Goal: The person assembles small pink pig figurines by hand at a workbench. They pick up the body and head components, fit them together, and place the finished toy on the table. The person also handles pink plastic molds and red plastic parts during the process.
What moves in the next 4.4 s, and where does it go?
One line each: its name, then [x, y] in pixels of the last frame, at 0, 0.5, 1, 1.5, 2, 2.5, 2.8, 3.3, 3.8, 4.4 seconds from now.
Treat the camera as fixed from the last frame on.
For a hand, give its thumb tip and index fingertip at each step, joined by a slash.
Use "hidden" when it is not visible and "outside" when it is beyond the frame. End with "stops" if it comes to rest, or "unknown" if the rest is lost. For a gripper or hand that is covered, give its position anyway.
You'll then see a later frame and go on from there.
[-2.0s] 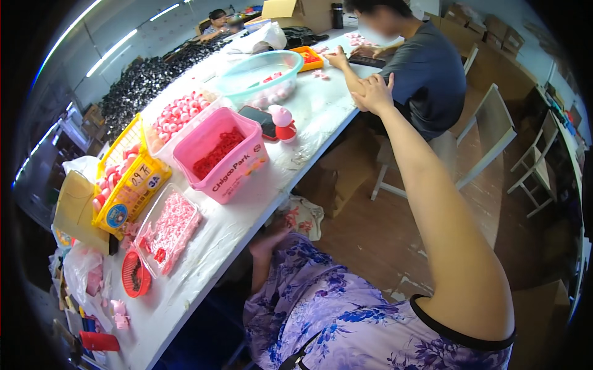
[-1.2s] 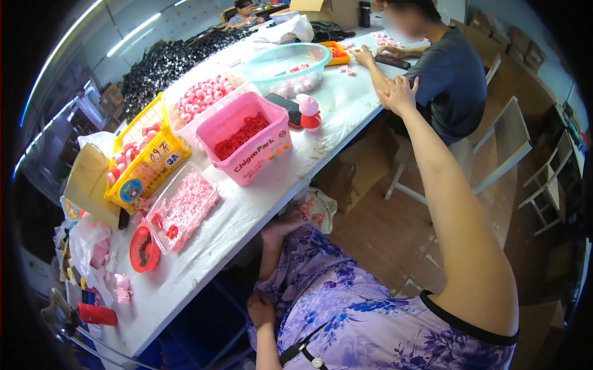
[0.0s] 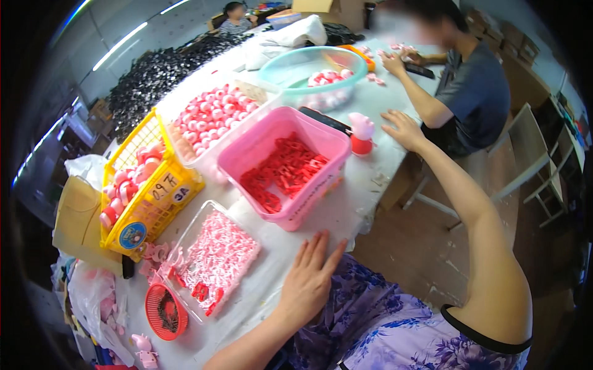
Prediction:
left hand: [326, 271]/[343, 241] [328, 272]/[346, 243] [333, 270]/[350, 243] [327, 278]/[335, 258] [333, 277]/[337, 258] [330, 274]/[343, 248] [334, 272]/[348, 246] [329, 277]/[346, 250] [328, 273]/[345, 245] [133, 336]/[120, 334]
right hand: [384, 124]/[385, 112] [247, 109]/[256, 94] [210, 89]/[222, 72] [108, 236]/[102, 215] [89, 233]/[79, 205] [204, 17]/outside [387, 89]/[389, 68] [383, 118]/[383, 118] [390, 113]/[385, 105] [409, 134]/[412, 120]

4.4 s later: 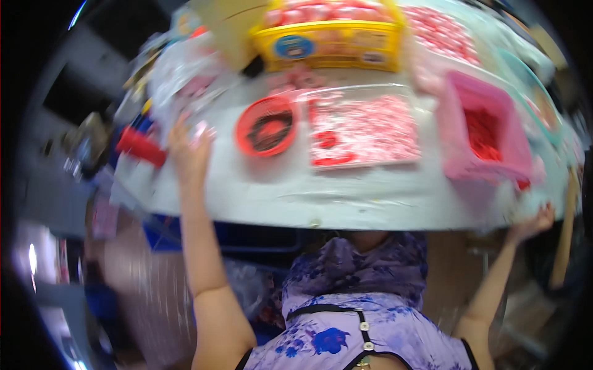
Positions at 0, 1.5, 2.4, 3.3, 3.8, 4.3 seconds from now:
pink pig figurine with red dress: [201, 135] [524, 229] [537, 253] [534, 249] [472, 270] [459, 277]
left hand: [201, 127]/[188, 116] [507, 205]/[517, 221] [526, 243]/[528, 231] [513, 253]/[524, 225] [449, 272]/[458, 261] [437, 283]/[438, 260]
right hand: [543, 210]/[551, 205] [519, 242]/[528, 225] [531, 262]/[540, 237] [526, 255]/[531, 233] [470, 275]/[466, 247] [458, 281]/[457, 256]

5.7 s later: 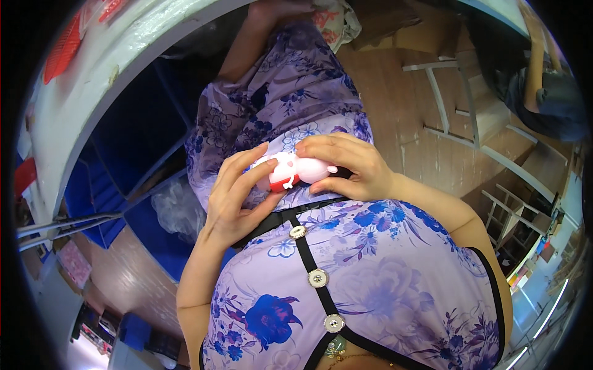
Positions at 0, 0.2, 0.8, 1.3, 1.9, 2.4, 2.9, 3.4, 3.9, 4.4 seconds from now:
pink pig figurine with red dress: [293, 171] [295, 172] [280, 111] [246, 111] [256, 147] [252, 173] [268, 180] [271, 176] stops
left hand: [275, 191]/[273, 160] [282, 193]/[277, 163] [249, 130]/[273, 117] [225, 143]/[249, 109] [254, 168]/[252, 136] [263, 192]/[237, 139] [267, 192]/[264, 164] [277, 186]/[269, 158] stops
right hand: [314, 192]/[304, 153] [314, 188]/[305, 153] [311, 76]/[279, 68] [258, 164]/[259, 92] [283, 174]/[268, 128] [282, 187]/[259, 152] [293, 194]/[275, 170] [291, 184]/[278, 155] [300, 179]/[283, 150] [302, 179]/[283, 147]

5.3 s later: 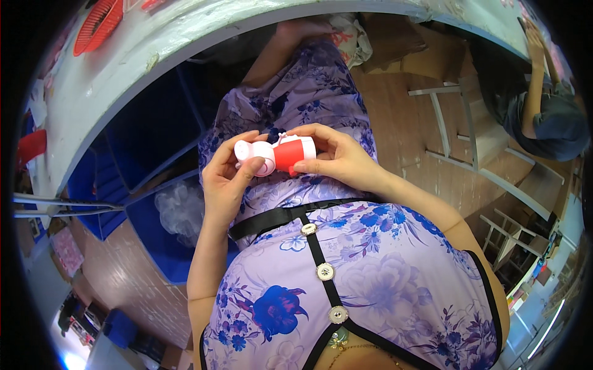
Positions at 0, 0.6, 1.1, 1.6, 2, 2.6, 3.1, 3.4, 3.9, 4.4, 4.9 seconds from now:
pink pig figurine with red dress: [275, 154] [268, 142] [269, 142] [272, 138] [272, 139] [271, 137] [275, 134] [275, 133] [279, 133] [280, 158] [283, 166]
left hand: [260, 158]/[255, 133] [251, 139]/[239, 99] [253, 137]/[243, 101] [250, 129]/[249, 105] [250, 132]/[245, 105] [262, 129]/[247, 102] [256, 134]/[242, 98] [257, 135]/[244, 104] [267, 141]/[246, 114] [280, 169]/[276, 141] [286, 178]/[285, 152]
right hand: [299, 167]/[290, 138] [295, 167]/[277, 129] [294, 165]/[282, 129] [295, 150]/[285, 129] [297, 154]/[286, 129] [300, 146]/[280, 134] [293, 168]/[294, 119] [294, 168]/[294, 124] [301, 160]/[300, 122] [305, 174]/[296, 140] [309, 175]/[297, 149]

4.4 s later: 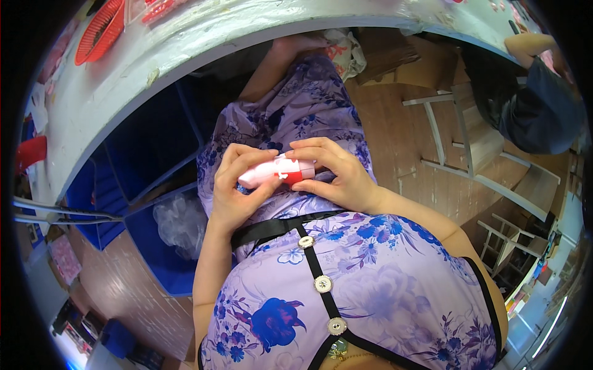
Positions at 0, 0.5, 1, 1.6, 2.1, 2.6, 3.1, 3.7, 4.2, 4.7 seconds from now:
pink pig figurine with red dress: [277, 171] [280, 179] [281, 178] [282, 180] [282, 177] [279, 178] [281, 176] [279, 177] [277, 168] [279, 149]
left hand: [277, 182]/[273, 155] [283, 191]/[282, 165] [282, 193]/[278, 172] [285, 197]/[285, 186] [284, 193]/[285, 181] [284, 194]/[282, 180] [284, 193]/[280, 175] [284, 190]/[267, 164] [260, 173]/[256, 153] [253, 155]/[255, 134]
right hand: [301, 186]/[292, 153] [306, 187]/[293, 163] [306, 188]/[297, 166] [312, 184]/[303, 176] [308, 187]/[302, 171] [307, 188]/[298, 167] [304, 187]/[296, 164] [304, 188]/[296, 151] [299, 180]/[293, 149] [305, 149]/[291, 138]

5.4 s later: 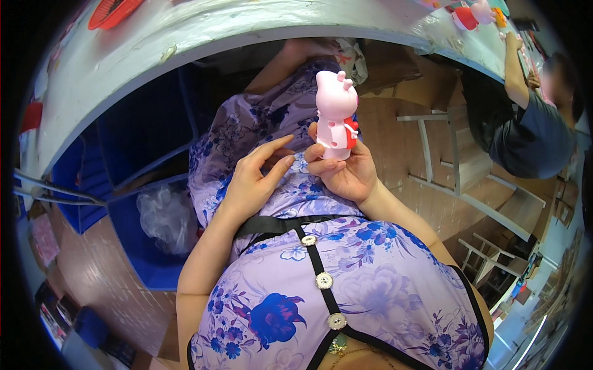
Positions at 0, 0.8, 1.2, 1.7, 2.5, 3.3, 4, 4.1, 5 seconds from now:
pink pig figurine with red dress: [336, 116] [332, 117] [339, 120] [341, 121] [345, 124] [364, 112] [356, 112] [345, 111] [298, 127]
left hand: [290, 162]/[290, 139] [290, 160]/[291, 143] [290, 160]/[291, 144] [289, 159]/[292, 145] [291, 159]/[293, 145] [291, 159]/[294, 144] [290, 159]/[294, 144] [290, 158]/[294, 144] [297, 157]/[281, 119]
right hand: [351, 126]/[309, 126] [345, 125]/[307, 129] [350, 127]/[313, 134] [352, 126]/[317, 135] [351, 129]/[319, 140] [364, 122]/[341, 125] [355, 122]/[331, 128] [350, 120]/[320, 125] [315, 138]/[306, 117]

